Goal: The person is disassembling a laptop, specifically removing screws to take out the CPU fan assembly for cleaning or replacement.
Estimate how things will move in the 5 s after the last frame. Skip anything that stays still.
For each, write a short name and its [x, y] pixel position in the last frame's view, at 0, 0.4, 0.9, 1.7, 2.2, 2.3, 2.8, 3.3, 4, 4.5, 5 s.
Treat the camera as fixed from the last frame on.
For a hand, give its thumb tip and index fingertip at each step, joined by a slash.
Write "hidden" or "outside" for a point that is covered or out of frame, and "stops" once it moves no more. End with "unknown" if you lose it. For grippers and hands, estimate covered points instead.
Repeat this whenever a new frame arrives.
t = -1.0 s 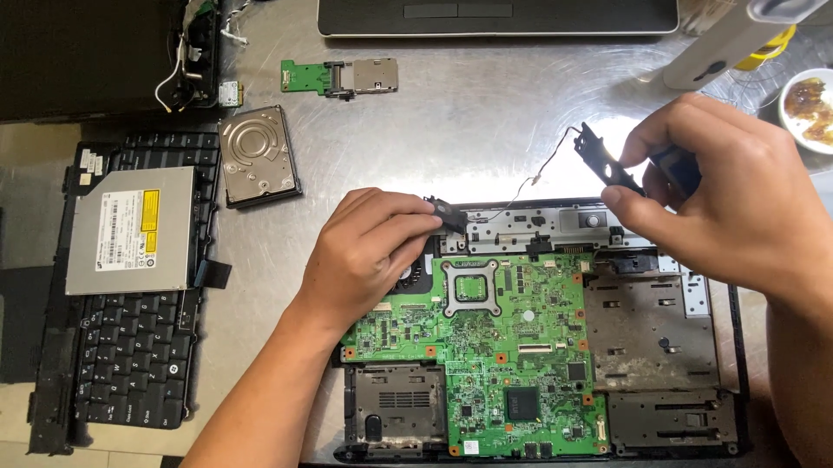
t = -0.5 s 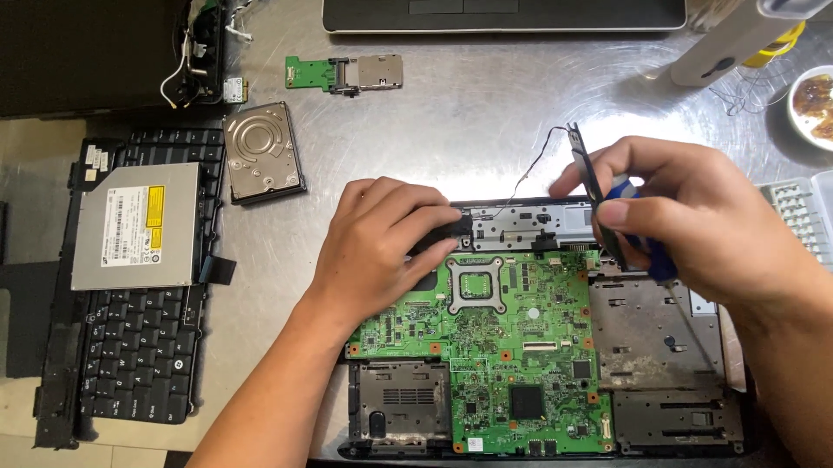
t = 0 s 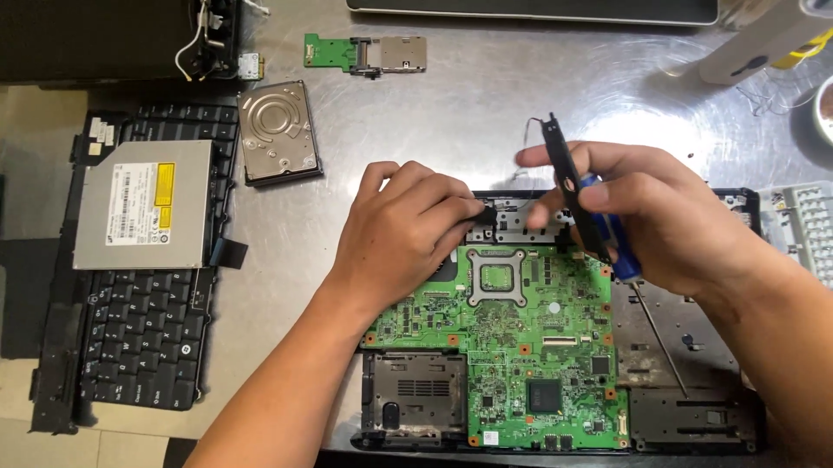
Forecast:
black plastic speaker assembly with thin wire: [571, 186] [535, 181] [506, 178] [492, 205] [492, 213] [490, 213] [483, 210] [494, 201] [495, 205] [498, 202] [493, 214]
blue-handled screwdriver: [626, 264] [595, 247] [575, 240] [577, 188] [570, 190] [569, 186] [536, 166] [558, 166] hidden hidden hidden
left hand: [471, 214]/[475, 207] [472, 220]/[472, 209] [475, 228]/[471, 216] [475, 223]/[470, 220] [480, 223]/[467, 221] [480, 222]/[467, 220] [481, 225]/[472, 219] [478, 221]/[475, 214] [470, 223]/[474, 216] [479, 223]/[479, 218] [480, 236]/[476, 231]
right hand: [582, 201]/[521, 163] [546, 190]/[534, 195] [520, 189]/[514, 195] [522, 195]/[530, 185] [533, 199]/[531, 198] [534, 195]/[532, 195] [512, 176]/[503, 174] [531, 181]/[521, 157] [528, 205]/[540, 209] [522, 206]/[535, 203] [524, 198]/[525, 188]

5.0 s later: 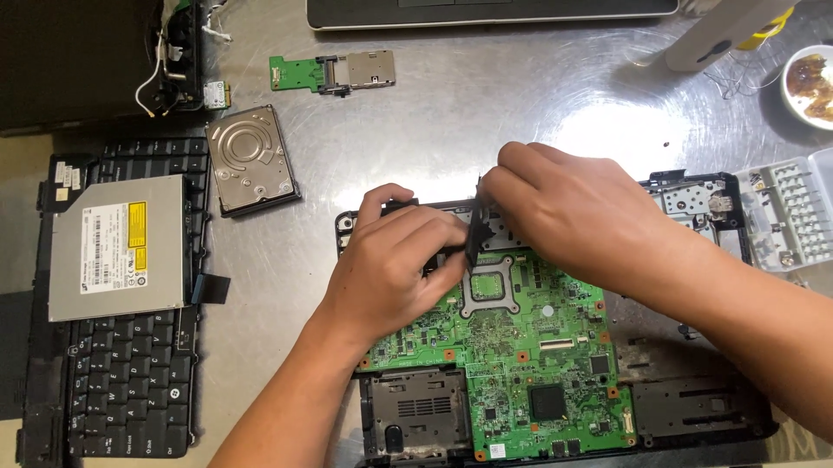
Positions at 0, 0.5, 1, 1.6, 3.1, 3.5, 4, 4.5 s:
black plastic speaker assembly with thin wire: [475, 224] [467, 216] [439, 201] [539, 292] [495, 264] [501, 267] [505, 264] [454, 228]
blue-handled screwdriver: hidden hidden [589, 225] [633, 285] [603, 303] [611, 290] [612, 273] hidden
left hand: [464, 248]/[459, 244] [464, 245]/[450, 223] [444, 231]/[445, 218] [499, 295]/[512, 331] [492, 274]/[493, 288] [485, 286]/[494, 301] [470, 277]/[466, 287] [431, 235]/[427, 217]
right hand: [505, 204]/[505, 195] [508, 205]/[506, 196] [539, 223]/[501, 197] [559, 308]/[539, 283] [522, 299]/[514, 261] [527, 282]/[513, 233] [515, 282]/[511, 226] [469, 250]/[464, 208]

